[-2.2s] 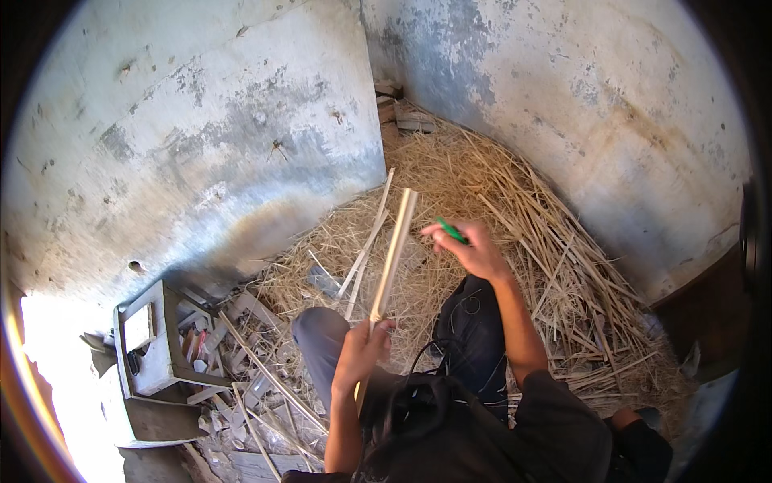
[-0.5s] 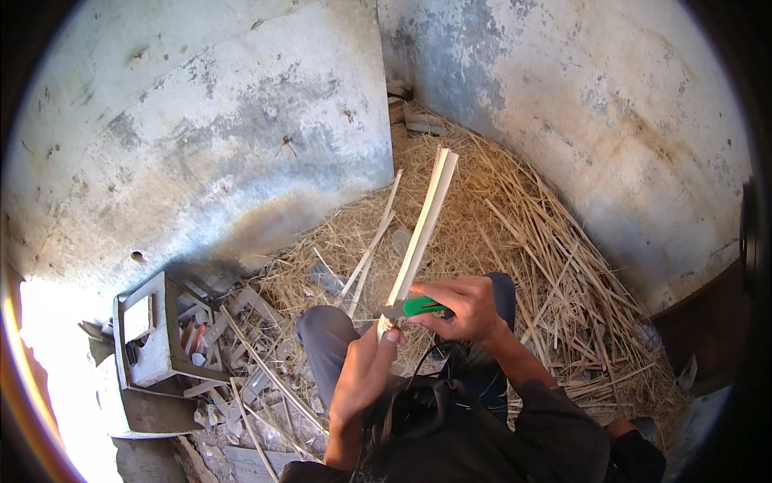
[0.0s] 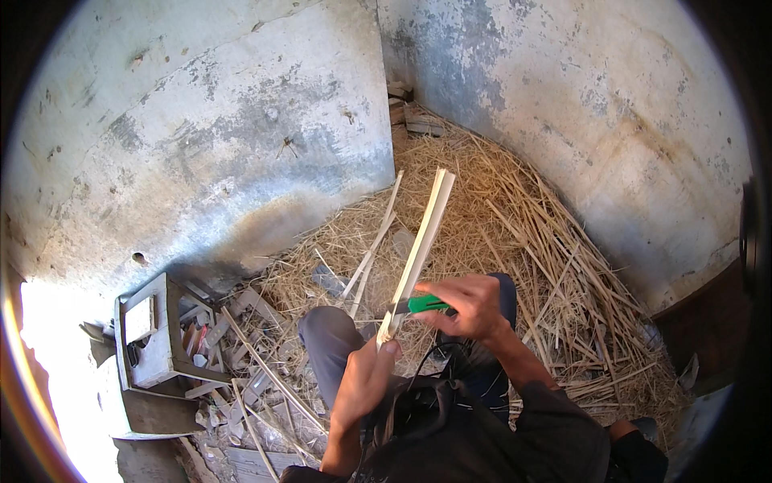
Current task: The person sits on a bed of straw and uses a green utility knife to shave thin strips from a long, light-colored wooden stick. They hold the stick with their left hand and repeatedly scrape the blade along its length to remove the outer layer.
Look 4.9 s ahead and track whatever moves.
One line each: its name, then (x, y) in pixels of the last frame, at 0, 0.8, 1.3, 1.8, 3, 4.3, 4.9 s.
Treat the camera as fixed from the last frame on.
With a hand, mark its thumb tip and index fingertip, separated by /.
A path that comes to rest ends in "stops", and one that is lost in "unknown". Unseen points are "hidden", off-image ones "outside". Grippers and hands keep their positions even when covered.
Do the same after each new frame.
long light-colored wooden stick: (405, 285) (390, 340) (391, 300) (395, 283) (404, 320) (402, 280) (407, 276)
green utility knife: (422, 304) (519, 193) (483, 216) (411, 309) (455, 246) (408, 317) (411, 313)
left hand: (391, 343)/(395, 354) (379, 371)/(381, 377) (381, 343)/(381, 346) (385, 333)/(388, 337) (395, 362)/(395, 368) (391, 333)/(391, 332) (393, 333)/(396, 335)
right hand: (417, 315)/(420, 286) (509, 192)/(512, 196) (476, 221)/(483, 209) (406, 320)/(413, 298) (447, 254)/(458, 241) (403, 330)/(412, 306) (405, 326)/(413, 304)

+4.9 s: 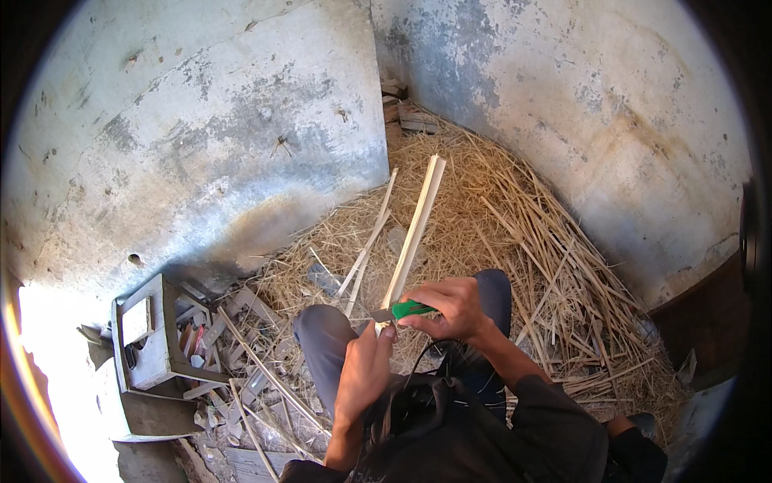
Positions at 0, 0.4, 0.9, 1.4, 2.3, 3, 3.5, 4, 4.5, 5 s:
long light-colored wooden stick: (401, 273) (396, 284) (392, 292) (395, 330) (395, 278) (402, 278) (404, 283) (397, 309) (362, 313) (381, 280)
green utility knife: (405, 310) (403, 313) (401, 314) (497, 206) (401, 318) (408, 314) (414, 311) (443, 260) (464, 230) (429, 272)
left hand: (388, 330)/(391, 332) (385, 337)/(389, 340) (382, 342)/(386, 342) (388, 368)/(387, 368) (384, 334)/(386, 335) (388, 337)/(380, 335) (388, 342)/(383, 342) (386, 357)/(380, 359) (360, 353)/(355, 360) (366, 332)/(368, 322)
right hand: (399, 323)/(407, 301) (398, 325)/(409, 303) (397, 325)/(412, 305) (486, 209)/(490, 213) (395, 334)/(403, 311) (401, 328)/(412, 305) (404, 326)/(420, 300) (434, 270)/(451, 254) (458, 233)/(472, 235) (421, 282)/(418, 267)

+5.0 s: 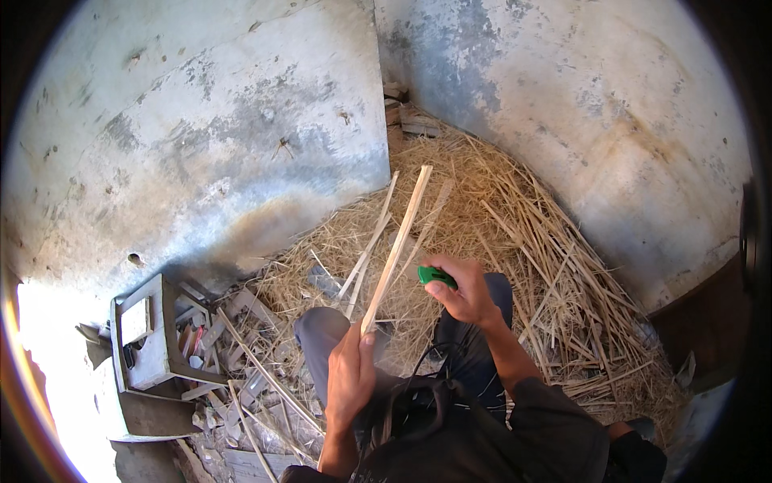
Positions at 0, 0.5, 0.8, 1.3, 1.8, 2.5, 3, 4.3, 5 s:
long light-colored wooden stick: (384, 283) (381, 273) (393, 277) (385, 276) (385, 270) (382, 270) (336, 258) (381, 262) (383, 263)
green utility knife: (432, 275) (442, 279) (438, 264) (451, 261) (451, 283) (446, 272) (422, 303) (435, 281) (435, 279)
left hand: (369, 335)/(370, 325) (378, 324)/(369, 300) (391, 327)/(371, 296) (391, 325)/(369, 298) (381, 319)/(376, 304) (376, 310)/(381, 310) (336, 292)/(344, 304) (370, 304)/(379, 305) (373, 305)/(379, 307)
right hand: (425, 286)/(421, 270) (419, 285)/(423, 269) (414, 276)/(409, 273) (422, 274)/(419, 280) (422, 300)/(423, 302) (437, 270)/(424, 286) (401, 310)/(398, 330) (403, 297)/(396, 288) (393, 299)/(396, 292)

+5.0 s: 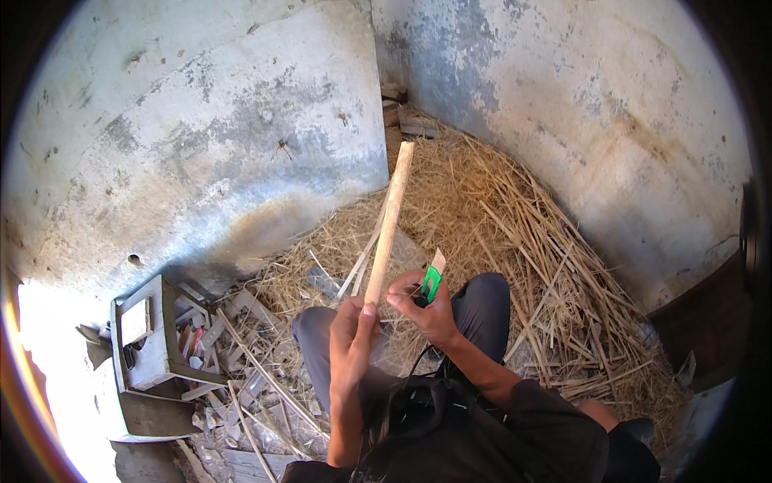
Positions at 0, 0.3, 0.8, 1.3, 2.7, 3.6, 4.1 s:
long light-colored wooden stick: (380, 263) (380, 264) (342, 263) (354, 262) (383, 269) (382, 279) (387, 279)
green utility knife: (432, 279) (422, 286) (431, 268) (439, 256) (401, 306) (412, 314) (402, 313)
left hand: (370, 305)/(376, 307) (367, 305)/(374, 307) (342, 302)/(355, 299) (352, 307)/(369, 310) (380, 328)/(366, 327) (379, 331)/(374, 338) (385, 335)/(374, 335)
right hand: (390, 299)/(392, 291) (391, 304)/(394, 273) (426, 282)/(438, 244) (432, 273)/(428, 246) (398, 317)/(405, 291) (407, 328)/(411, 305) (397, 325)/(406, 302)

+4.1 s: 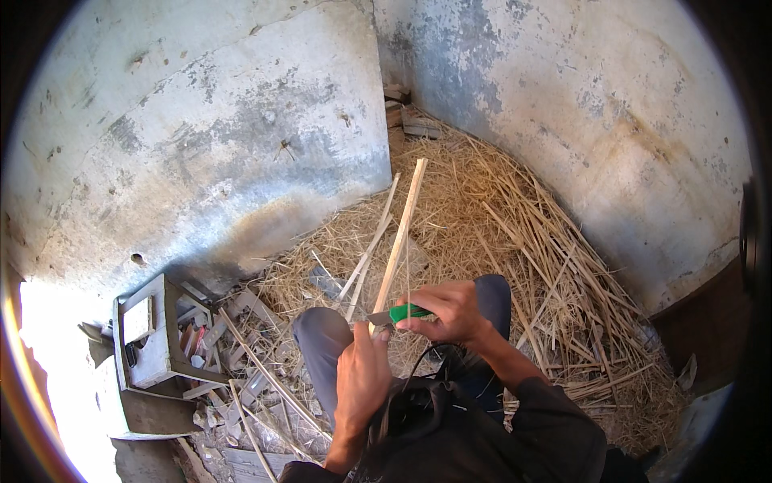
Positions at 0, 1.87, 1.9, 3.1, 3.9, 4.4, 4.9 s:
long light-colored wooden stick: (387, 280) (393, 282) (393, 282) (392, 291) (373, 320) (393, 289) (395, 286)
green utility knife: (402, 314) (409, 309) (409, 310) (415, 299) (446, 252) (398, 318) (403, 313)
left hand: (385, 336)/(373, 336) (385, 335)/(381, 339) (386, 334)/(383, 339) (378, 352)/(382, 358) (365, 356)/(372, 370) (381, 341)/(382, 347) (381, 342)/(381, 347)
right hand: (397, 326)/(406, 304) (404, 320)/(411, 298) (402, 322)/(409, 300) (410, 310)/(421, 287) (439, 259)/(441, 246) (394, 331)/(403, 310) (398, 325)/(411, 304)

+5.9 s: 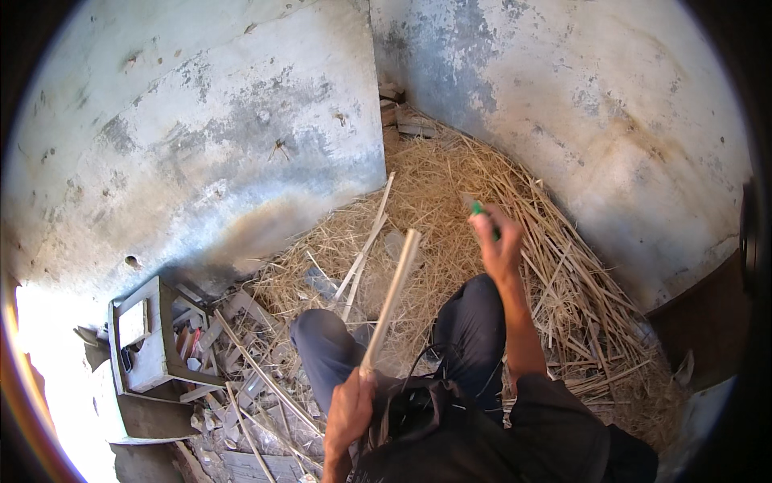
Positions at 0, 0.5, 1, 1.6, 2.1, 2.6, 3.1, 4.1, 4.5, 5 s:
long light-colored wooden stick: (379, 333) (382, 295) (384, 304) (381, 331) (372, 325) (392, 322) (395, 323) (384, 296) (386, 299) (373, 338)
green utility knife: (480, 214) (393, 320) (418, 287) (456, 226) (412, 299) (416, 305) (424, 297) (403, 307) (410, 294) (496, 187)
left hand: (369, 374)/(369, 382) (374, 350)/(368, 352) (375, 357)/(368, 360) (368, 374)/(363, 379) (364, 369)/(360, 373) (377, 375)/(370, 377) (376, 377)/(371, 380) (372, 355)/(374, 356) (376, 356)/(370, 356) (365, 376)/(361, 381)
right hand: (475, 217)/(473, 216) (388, 331)/(398, 311) (410, 296)/(426, 277) (454, 239)/(461, 238) (406, 310)/(411, 290) (408, 316)/(419, 294) (416, 309)/(432, 282) (396, 317)/(404, 297) (403, 307)/(415, 285) (497, 196)/(491, 197)

